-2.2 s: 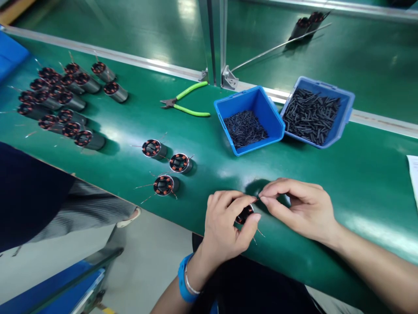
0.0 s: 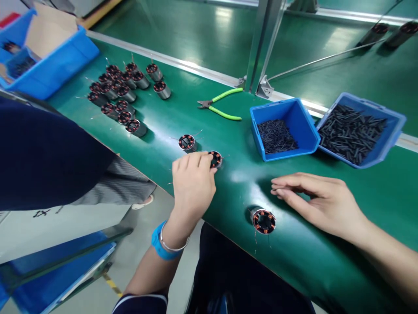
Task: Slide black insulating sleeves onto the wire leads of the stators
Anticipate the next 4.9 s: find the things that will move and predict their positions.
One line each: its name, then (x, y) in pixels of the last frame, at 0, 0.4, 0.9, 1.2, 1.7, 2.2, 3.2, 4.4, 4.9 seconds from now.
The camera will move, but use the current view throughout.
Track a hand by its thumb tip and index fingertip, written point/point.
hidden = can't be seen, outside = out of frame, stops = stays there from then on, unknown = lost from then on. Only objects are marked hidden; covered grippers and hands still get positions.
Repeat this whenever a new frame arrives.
metal stator with copper windings: (214, 160) (256, 202) (257, 203) (257, 203) (256, 203) (257, 204) (257, 204) (254, 205) (253, 206)
left hand: (214, 168)/(214, 159) (267, 202)/(265, 186) (266, 200)/(268, 188) (266, 200)/(267, 187) (265, 200)/(268, 188) (265, 201)/(268, 188) (266, 201)/(268, 187) (263, 204)/(266, 193) (262, 205)/(268, 195)
right hand: (281, 191)/(273, 184) (277, 185)/(274, 176) (274, 183)/(269, 177) (274, 182)/(270, 175) (274, 181)/(270, 175) (273, 182)/(271, 178) (274, 182)/(270, 178) (273, 195)/(265, 192) (273, 198)/(269, 193)

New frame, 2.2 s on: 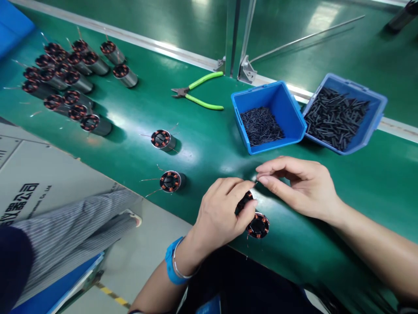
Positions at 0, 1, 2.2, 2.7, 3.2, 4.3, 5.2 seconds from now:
metal stator with copper windings: (171, 181) (171, 181) (171, 181) (171, 181) (171, 181) (200, 183) (213, 192)
left hand: (253, 199)/(255, 184) (253, 199)/(255, 184) (251, 202)/(254, 191) (250, 203)/(255, 193) (245, 216)/(232, 176) (213, 183)/(209, 170) (222, 182)/(226, 180)
right hand: (260, 179)/(257, 174) (261, 179)/(257, 174) (260, 193)/(253, 189) (261, 196)/(256, 191) (245, 196)/(243, 197) (253, 122)/(254, 126) (225, 170)/(225, 170)

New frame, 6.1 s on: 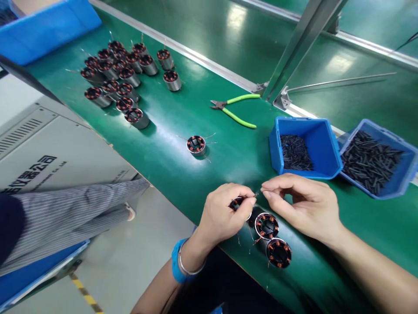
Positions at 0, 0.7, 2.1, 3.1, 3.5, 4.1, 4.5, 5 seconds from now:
metal stator with copper windings: (240, 207) (240, 207) (227, 198) (231, 203) (231, 203) (232, 205) (244, 209) (243, 207)
green-handled cutting pliers: (233, 108) (233, 108) (226, 90) (269, 199) (268, 198) (228, 113) stops
left hand: (251, 198)/(254, 201) (251, 198)/(254, 200) (230, 185)/(237, 183) (239, 193)/(243, 195) (238, 193)/(243, 192) (241, 196)/(246, 197) (256, 203)/(262, 204) (254, 201)/(261, 201)
right hand: (266, 193)/(264, 192) (265, 195)/(261, 198) (232, 105)/(233, 100) (271, 209)/(272, 194) (274, 206)/(276, 201) (256, 113)/(259, 113) (284, 153)/(281, 156) (294, 170)/(291, 170)

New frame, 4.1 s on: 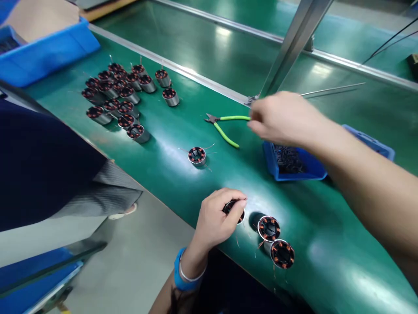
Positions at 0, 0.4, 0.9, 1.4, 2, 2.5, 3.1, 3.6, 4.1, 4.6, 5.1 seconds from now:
metal stator with copper windings: (234, 211) (246, 214) stops
left hand: (242, 201)/(247, 202) (257, 207)/(263, 208) (255, 205)/(262, 205) stops
right hand: (249, 125)/(252, 124) (278, 159)/(275, 161) (288, 174)/(286, 175) (273, 204)/(272, 204) (273, 204)/(272, 206) (271, 205)/(266, 209) (270, 206)/(267, 209) (271, 206)/(270, 208) (269, 205)/(268, 210) (271, 206)/(267, 212) (270, 208)/(266, 213)

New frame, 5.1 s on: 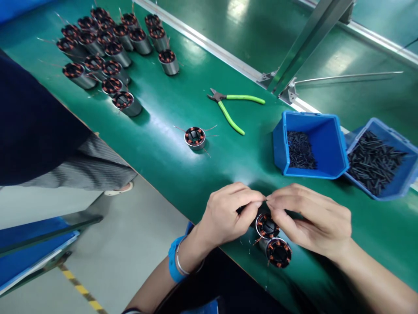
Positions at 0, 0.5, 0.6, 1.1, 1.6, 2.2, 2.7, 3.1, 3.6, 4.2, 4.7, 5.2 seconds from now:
metal stator with copper windings: (244, 210) (244, 209) (244, 208) (243, 208) (243, 207) (243, 206) (242, 207) (242, 207) (242, 207) (240, 211) (248, 213) (268, 213)
metal stator with copper windings: (195, 138) (195, 138) (195, 138) (195, 138) (195, 138) (195, 138) (195, 138) (195, 138) (195, 138) (195, 138) (195, 138) (209, 149)
left hand: (256, 199)/(266, 203) (257, 200)/(263, 204) (257, 200)/(263, 204) (256, 202)/(258, 206) (255, 202)/(256, 203) (255, 203)/(255, 200) (253, 203)/(256, 200) (253, 203)/(256, 202) (254, 202)/(257, 201) (243, 220)/(246, 198) (261, 232)/(256, 207) (228, 166)/(220, 157)
right hand: (274, 205)/(271, 212) (273, 209)/(262, 211) (272, 209)/(262, 202) (267, 203)/(264, 209) (268, 205)/(265, 208) (273, 208)/(265, 207) (266, 209)/(267, 201) (265, 206)/(261, 204) (268, 209)/(260, 202) (252, 205)/(247, 204) (288, 197)/(270, 187) (288, 144)/(285, 144)

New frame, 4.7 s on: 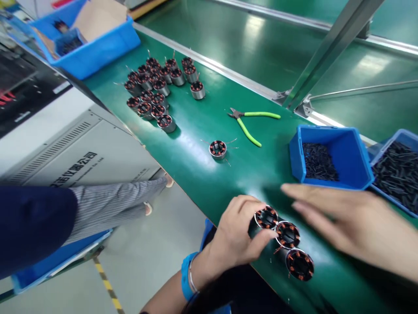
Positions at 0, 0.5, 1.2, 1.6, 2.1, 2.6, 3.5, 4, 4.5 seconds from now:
metal stator with copper windings: (266, 218) (286, 219) stops
metal stator with copper windings: (218, 150) (229, 158) (253, 201) stops
left hand: (279, 235)/(273, 211) (246, 173)/(239, 165) (260, 202)/(266, 193) (259, 203)/(266, 194) unknown
right hand: (303, 202)/(286, 192) (305, 154)/(302, 154) (279, 185)/(281, 183) (272, 182)/(275, 179) (269, 184)/(275, 180) stops

